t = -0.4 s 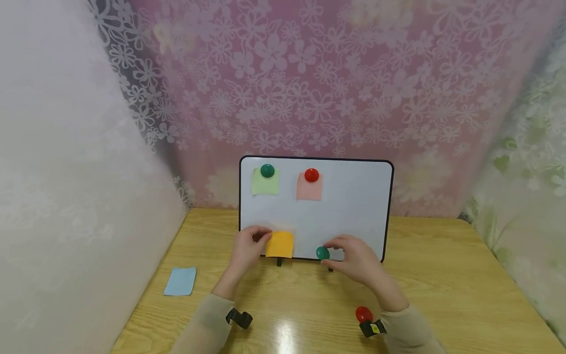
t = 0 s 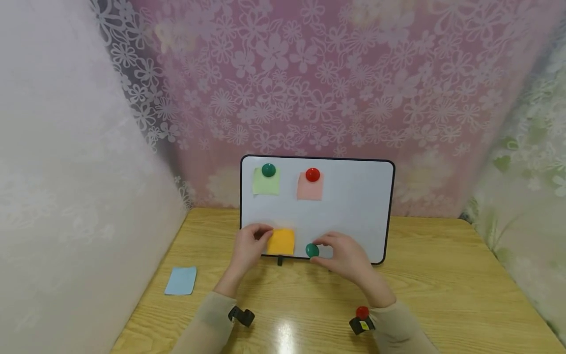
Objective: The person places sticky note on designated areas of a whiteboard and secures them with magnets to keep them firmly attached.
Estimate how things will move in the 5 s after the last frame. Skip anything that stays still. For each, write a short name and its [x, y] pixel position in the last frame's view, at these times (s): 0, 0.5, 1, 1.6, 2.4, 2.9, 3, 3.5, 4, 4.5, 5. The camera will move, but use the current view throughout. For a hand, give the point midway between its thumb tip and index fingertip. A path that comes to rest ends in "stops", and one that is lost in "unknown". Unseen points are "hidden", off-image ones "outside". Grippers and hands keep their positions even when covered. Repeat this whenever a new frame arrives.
orange sticky note: [281, 242] [282, 239] [281, 237] [280, 234] [280, 233] [279, 231] stops
green round magnet: [312, 251] [303, 246] [296, 240] [293, 234] [289, 231] [287, 228] [287, 227] [287, 223] [286, 221] [284, 219] [282, 217]
left hand: [279, 231] [279, 230] [279, 228] [278, 224] [278, 223] [278, 221] stops
right hand: [318, 253] [309, 249] [302, 243] [299, 236] [296, 233] [293, 229] [293, 228] [294, 224] [292, 222] [290, 220] [288, 219]

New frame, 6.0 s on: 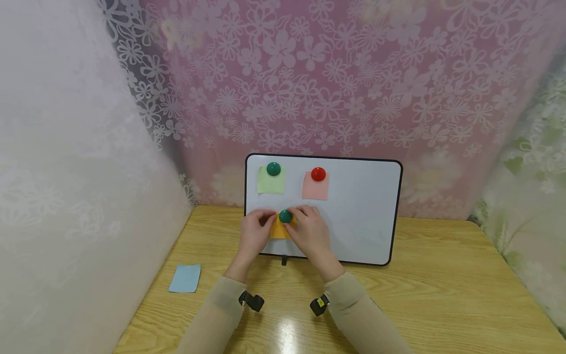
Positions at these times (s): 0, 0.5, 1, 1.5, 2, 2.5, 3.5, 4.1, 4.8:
left hand: [282, 215] [282, 214] [282, 215] [282, 215] [279, 216] [280, 222] [289, 242] [283, 248] [268, 255]
right hand: [292, 217] [291, 216] [291, 215] [291, 217] [295, 220] [297, 234] [310, 253] [319, 259] [330, 267]

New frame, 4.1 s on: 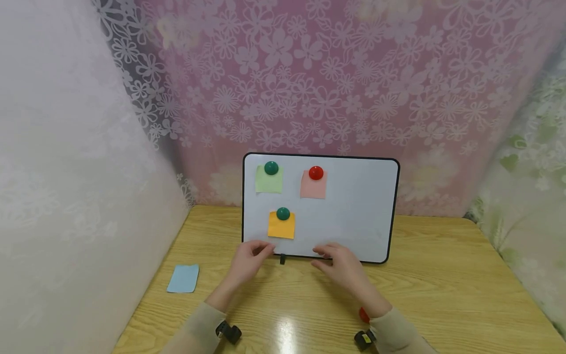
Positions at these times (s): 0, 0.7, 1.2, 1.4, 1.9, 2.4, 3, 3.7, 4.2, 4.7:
left hand: [281, 247] [266, 254] [253, 258] [247, 259] [227, 260] [213, 260] [195, 262] [188, 271] stops
right hand: [318, 257] [328, 265] [338, 274] [341, 277] [354, 283] [364, 291] [371, 302] [374, 311] [373, 314] [372, 316]

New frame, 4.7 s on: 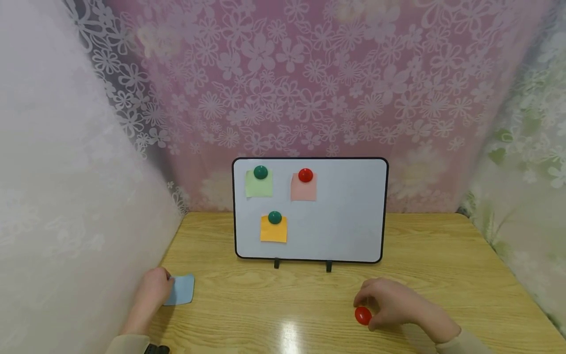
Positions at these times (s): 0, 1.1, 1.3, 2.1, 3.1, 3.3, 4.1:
blue sticky note: [180, 290] [181, 291] [181, 291] [182, 290] [187, 286] [187, 286] [198, 283]
left hand: [177, 279] [178, 281] [178, 282] [179, 282] [180, 278] [180, 277] [194, 273]

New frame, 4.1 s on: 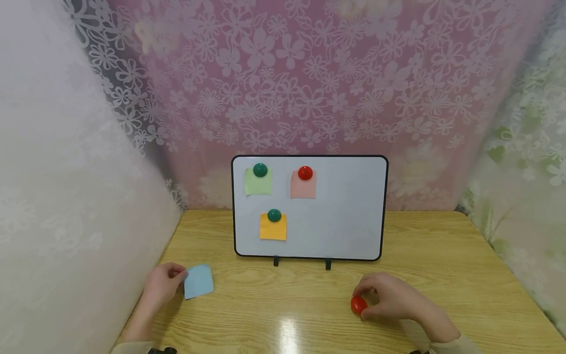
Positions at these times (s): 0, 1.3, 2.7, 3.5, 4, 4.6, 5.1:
blue sticky note: [198, 281] [232, 275] [271, 273] [293, 270] [302, 267] [309, 266] [313, 259]
red round magnet: [358, 305] [353, 296] [353, 291] [351, 282] [349, 276] [345, 270] [341, 265]
left hand: [193, 271] [227, 263] [266, 261] [289, 258] [297, 255] [304, 254] [309, 248]
right hand: [361, 306] [356, 298] [356, 293] [354, 284] [352, 278] [349, 273] [344, 267]

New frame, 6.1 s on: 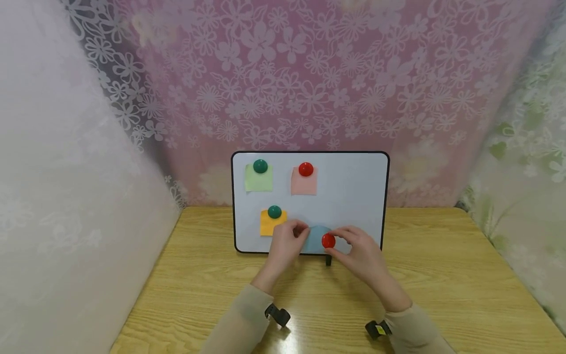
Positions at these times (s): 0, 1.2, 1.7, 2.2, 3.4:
blue sticky note: [316, 240] [313, 229] stops
red round magnet: [328, 241] [320, 220] [319, 218] stops
left hand: [316, 229] [315, 218] stops
right hand: [333, 243] [325, 221] [325, 219] stops

